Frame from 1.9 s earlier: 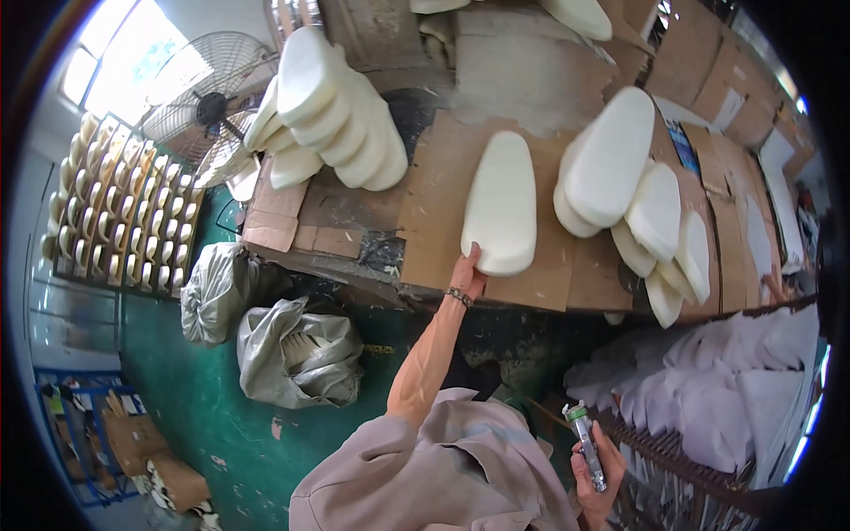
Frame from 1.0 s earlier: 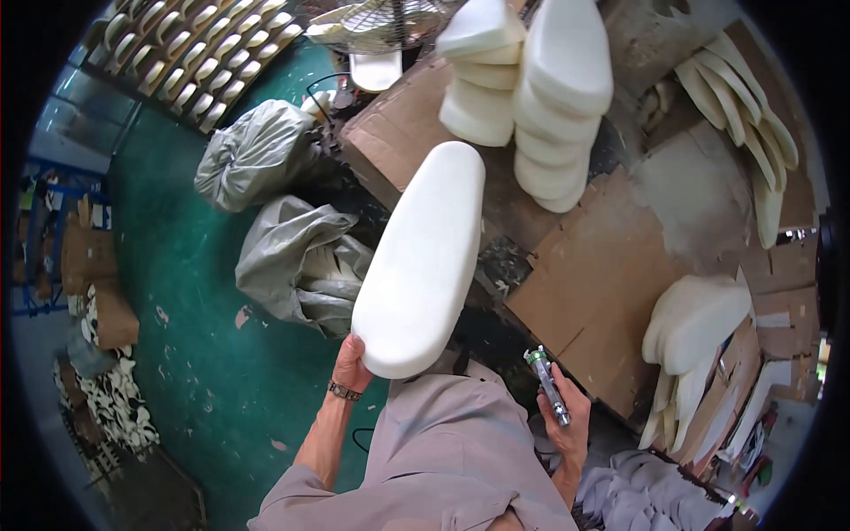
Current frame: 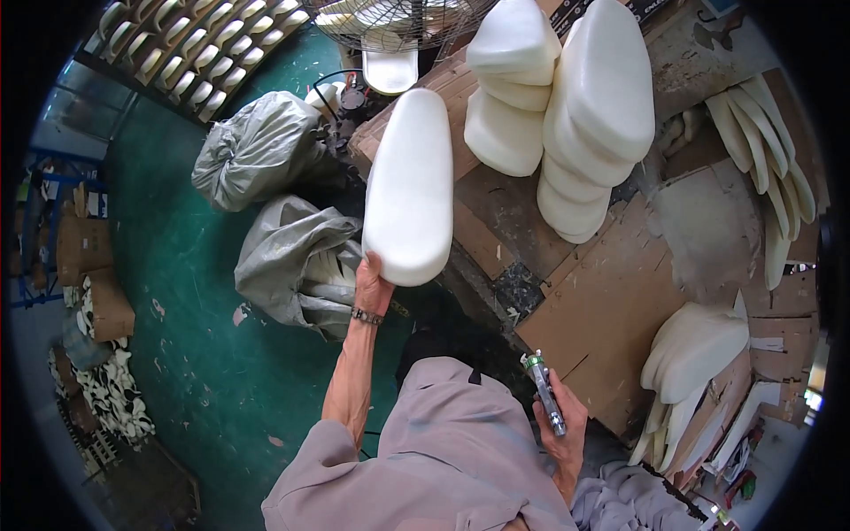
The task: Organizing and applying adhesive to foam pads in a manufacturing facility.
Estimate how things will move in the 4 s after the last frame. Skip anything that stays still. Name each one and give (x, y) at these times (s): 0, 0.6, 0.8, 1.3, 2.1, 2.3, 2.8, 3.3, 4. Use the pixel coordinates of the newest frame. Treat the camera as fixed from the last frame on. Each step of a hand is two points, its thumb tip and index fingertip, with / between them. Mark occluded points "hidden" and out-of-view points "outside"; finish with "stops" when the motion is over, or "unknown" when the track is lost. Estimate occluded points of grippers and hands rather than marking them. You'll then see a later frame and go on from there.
white foam seat pad: (410, 190) (431, 190) (432, 190) (426, 192) (408, 203) (397, 211) (404, 154) (442, 88) (533, 33)
metal adhesive spray gun: (545, 392) (552, 435) (539, 449) (551, 452) (609, 343) (597, 327) (608, 332) hidden hidden
white foam seat pad: (608, 77) (608, 77) (608, 77) (608, 77) (608, 77) (608, 77) (608, 77) (622, 78) (624, 91)
left hand: (366, 253)/(386, 234) (401, 260)/(416, 245) (402, 262)/(416, 246) (390, 263)/(405, 246) (372, 270)/(385, 249) (365, 287)/(372, 264) (348, 264)/(363, 237) (355, 203)/(374, 185) (490, 34)/(509, 40)
right hand: (540, 405)/(553, 371) (541, 455)/(557, 415) (534, 473)/(546, 427) (548, 468)/(559, 429) (594, 349)/(616, 336) (579, 347)/(597, 332) (579, 320)/(598, 311) (637, 145)/(650, 150) (652, 174)/(654, 173)

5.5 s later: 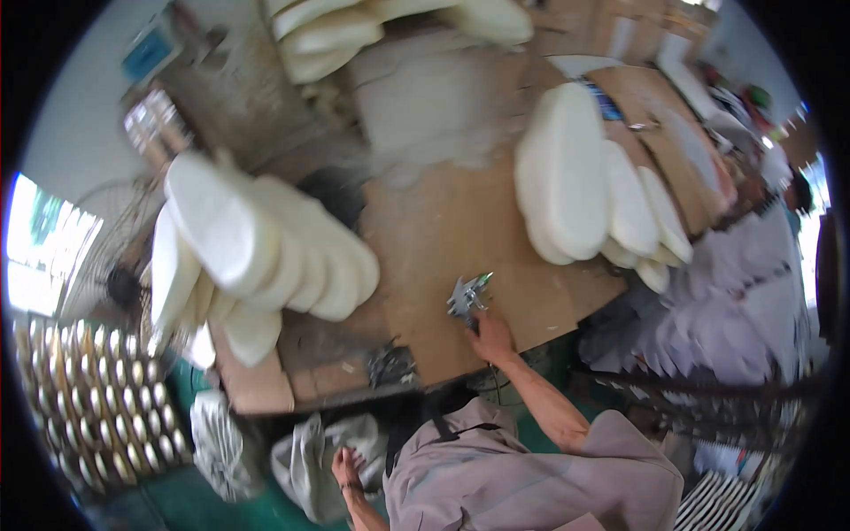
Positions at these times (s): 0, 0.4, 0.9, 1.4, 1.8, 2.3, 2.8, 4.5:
metal adhesive spray gun: (467, 297) (415, 274) (406, 293) (414, 294) (414, 294) hidden hidden hidden
left hand: (343, 447)/(349, 447) (405, 499)/(405, 498) (433, 513)/(433, 512) (395, 521)/(396, 518) (377, 528)/(379, 524) (346, 509)/(348, 504) outside (281, 492)/(272, 490)
right hand: (469, 332)/(477, 318) (421, 305)/(425, 292) (417, 322)/(413, 298) (424, 445)/(422, 433) (382, 462)/(383, 453) (352, 468)/(356, 462) (336, 481)/(346, 482) (302, 476)/(302, 461)

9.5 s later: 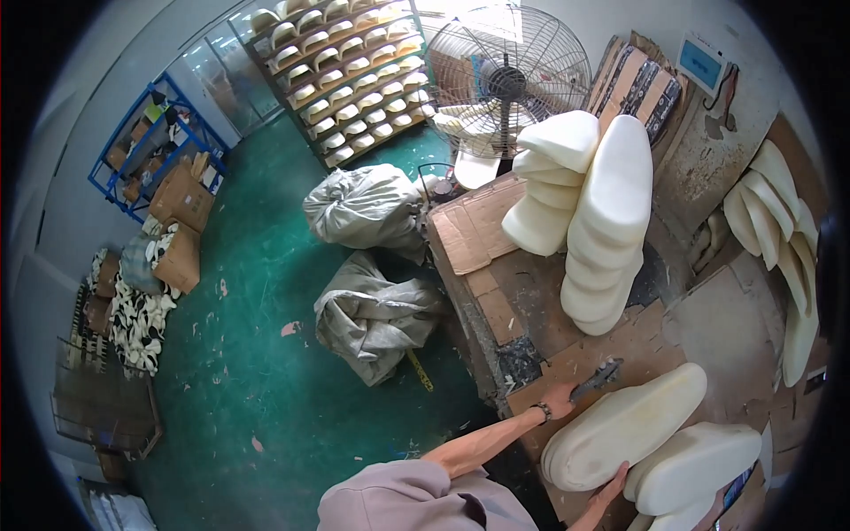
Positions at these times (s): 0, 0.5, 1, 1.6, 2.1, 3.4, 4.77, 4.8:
metal adhesive spray gun: (599, 377) (537, 422) outside outside outside outside outside outside
nested bunch of cream foam pads: (622, 427) (619, 421) (618, 482) (621, 425) (621, 424) (627, 422) stops
left hand: (572, 399)/(577, 388) (525, 461)/(516, 451) outside (558, 476)/(588, 442) (560, 470)/(589, 444) (407, 437)/(406, 433) (531, 451)/(532, 438) (533, 451)/(535, 438)
right hand: (628, 464)/(624, 458) (607, 459)/(620, 456) outside outside outside outside outside outside

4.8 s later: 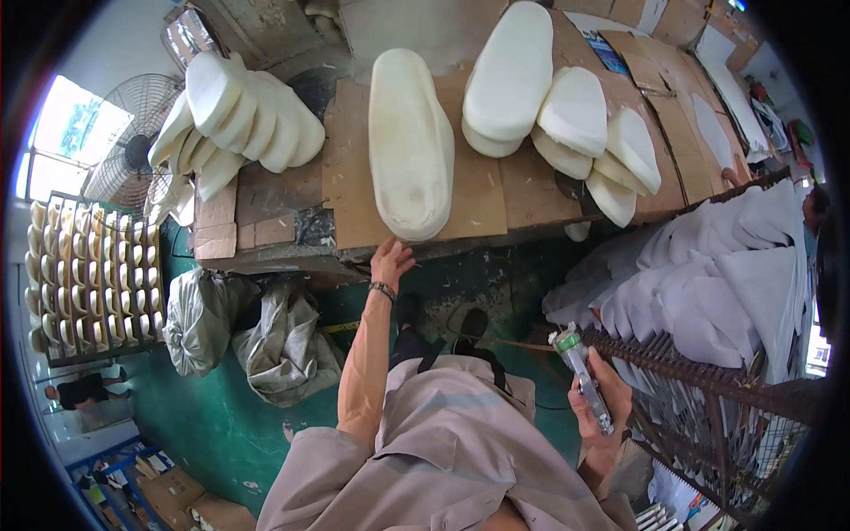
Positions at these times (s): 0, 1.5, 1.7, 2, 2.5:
metal adhesive spray gun: (583, 377) (359, 160) (369, 160) stops
left hand: (398, 242)/(395, 238) (325, 424)/(327, 422) (339, 430)/(343, 430) (352, 434)/(357, 433) (297, 470)/(299, 468)
right hand: (573, 389)/(592, 349) (341, 180)/(348, 167) (365, 175)/(370, 156) (360, 196)/(364, 177) (299, 365)/(304, 361)

